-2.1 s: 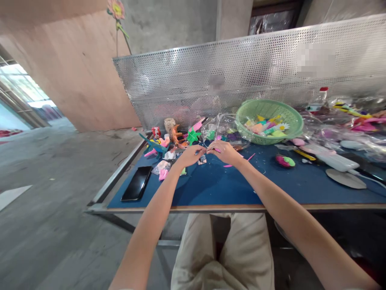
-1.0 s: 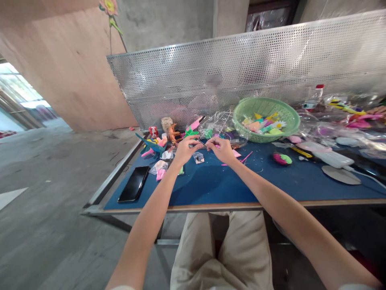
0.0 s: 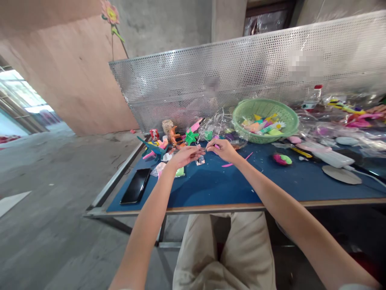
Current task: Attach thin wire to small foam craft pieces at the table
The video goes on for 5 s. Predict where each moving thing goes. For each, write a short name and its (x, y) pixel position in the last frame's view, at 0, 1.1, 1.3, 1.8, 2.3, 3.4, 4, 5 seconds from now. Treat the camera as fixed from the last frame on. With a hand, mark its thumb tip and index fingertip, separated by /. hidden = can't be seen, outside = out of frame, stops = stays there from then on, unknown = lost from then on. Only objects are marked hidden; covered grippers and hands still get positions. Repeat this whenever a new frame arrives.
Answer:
left hand: (201, 147)/(203, 150) (206, 149)/(205, 152) (206, 149)/(205, 151) (205, 149)/(205, 147) (207, 149)/(205, 146) (197, 147)/(197, 143) (202, 149)/(203, 147) (205, 153)/(205, 151)
right hand: (207, 148)/(207, 150) (208, 145)/(208, 147) (208, 144)/(209, 146) (209, 144)/(207, 145) (207, 144)/(207, 148) (213, 143)/(214, 125) (206, 145)/(205, 146) (206, 149)/(207, 150)

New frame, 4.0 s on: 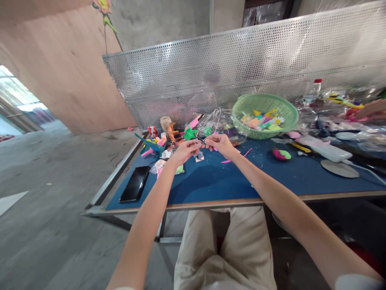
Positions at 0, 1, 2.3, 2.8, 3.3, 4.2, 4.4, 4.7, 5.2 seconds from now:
thin bent wire frame: (209, 130) (209, 132) (204, 145) (203, 144) (211, 130) (194, 123) (191, 124) (193, 126) (198, 127)
left hand: (202, 146)/(202, 143) (204, 149)/(204, 147) (207, 152)/(205, 153) (202, 149)/(202, 151) (200, 139)/(203, 144) (201, 140)/(198, 141) (199, 139)/(196, 141) (202, 141)/(199, 142) (202, 141)/(200, 143)
right hand: (205, 141)/(204, 142) (205, 145)/(206, 146) (205, 145)/(208, 149) (204, 144)/(207, 147) (210, 141)/(211, 142) (213, 132)/(207, 140) (203, 145)/(204, 147) (200, 148)/(202, 149) (200, 149)/(203, 151)

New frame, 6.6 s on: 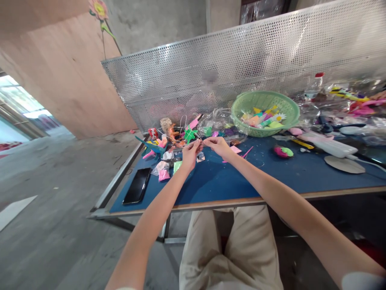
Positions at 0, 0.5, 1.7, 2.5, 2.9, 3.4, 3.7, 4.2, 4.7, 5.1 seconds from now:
thin bent wire frame: (192, 135) (202, 138) (197, 139) (198, 154) (202, 156) (197, 151) (191, 152) (189, 162) (192, 166) (192, 173)
left hand: (200, 140)/(202, 142) (202, 139)/(202, 131) (203, 114)/(202, 118) (205, 128)/(206, 132) (206, 129)/(207, 133) (206, 133)/(204, 135) (200, 137)/(198, 139) (206, 144)/(205, 147) (209, 150)/(208, 151) (210, 155)/(208, 157)
right hand: (204, 140)/(202, 144) (211, 138)/(210, 142) (202, 88)/(199, 81) (205, 107)/(204, 109) (210, 108)/(205, 110) (216, 111)/(216, 111) (221, 121)/(218, 120) (211, 145)/(209, 144) (213, 146)/(212, 147) (213, 148)/(211, 148)

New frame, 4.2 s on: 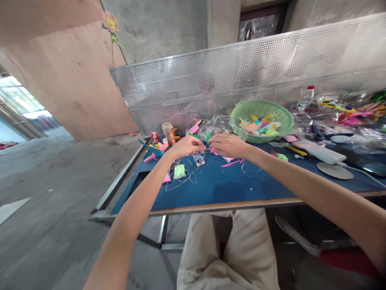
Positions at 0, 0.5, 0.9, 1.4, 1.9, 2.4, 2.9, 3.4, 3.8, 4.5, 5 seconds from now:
thin bent wire frame: (190, 166) (193, 170) (193, 176) (193, 175) (204, 157) (208, 157) (206, 143) (212, 166) (213, 166) (207, 167) (212, 169)
left hand: (207, 149)/(205, 152) (209, 155)/(209, 156) (210, 160)/(208, 161) (209, 157)/(208, 158) (206, 138)/(205, 140) (205, 142)/(204, 141) (195, 142)/(190, 138) (207, 171)/(203, 158) (203, 168)/(198, 155) (202, 158)/(203, 156) (210, 175)/(206, 159)
right hand: (211, 150)/(210, 149) (213, 151)/(213, 152) (213, 153)/(211, 153) (220, 141)/(217, 141) (217, 135)/(213, 137) (203, 141)/(205, 143) (202, 129)/(206, 131) (224, 161)/(226, 160) (222, 167)/(218, 159) (218, 170)/(209, 155) (213, 173)/(206, 158)

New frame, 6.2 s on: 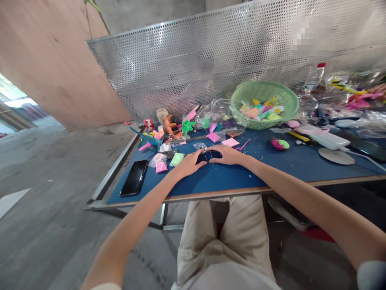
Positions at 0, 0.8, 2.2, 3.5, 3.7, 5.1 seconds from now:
left hand: (206, 162)/(204, 150) (193, 167)/(196, 167) (208, 175)/(208, 173) (215, 176)/(212, 177) (207, 168)/(206, 168) (206, 170)/(211, 173)
right hand: (210, 162)/(204, 151) (216, 159)/(209, 158) (211, 174)/(210, 174) (219, 176)/(215, 177) (225, 176)/(220, 173) (220, 183)/(218, 171)

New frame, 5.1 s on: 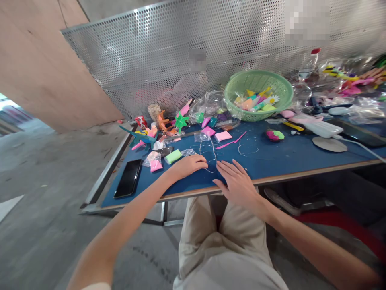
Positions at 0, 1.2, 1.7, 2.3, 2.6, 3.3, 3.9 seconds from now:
thin bent wire frame: (207, 154) (207, 153) (193, 159) (195, 156) (189, 138) (185, 122) (199, 130)
left hand: (202, 166)/(207, 169) (205, 158)/(209, 157) (180, 157)/(182, 158) (184, 163)/(181, 155) (164, 133)/(171, 131) (175, 118)/(178, 116) (190, 124)/(190, 121)
right hand: (216, 178)/(214, 166) (213, 173)/(207, 174) (219, 153)/(212, 143) (209, 155)/(209, 147) (202, 138)/(203, 127) (204, 119)/(205, 125) (204, 120)/(204, 120)

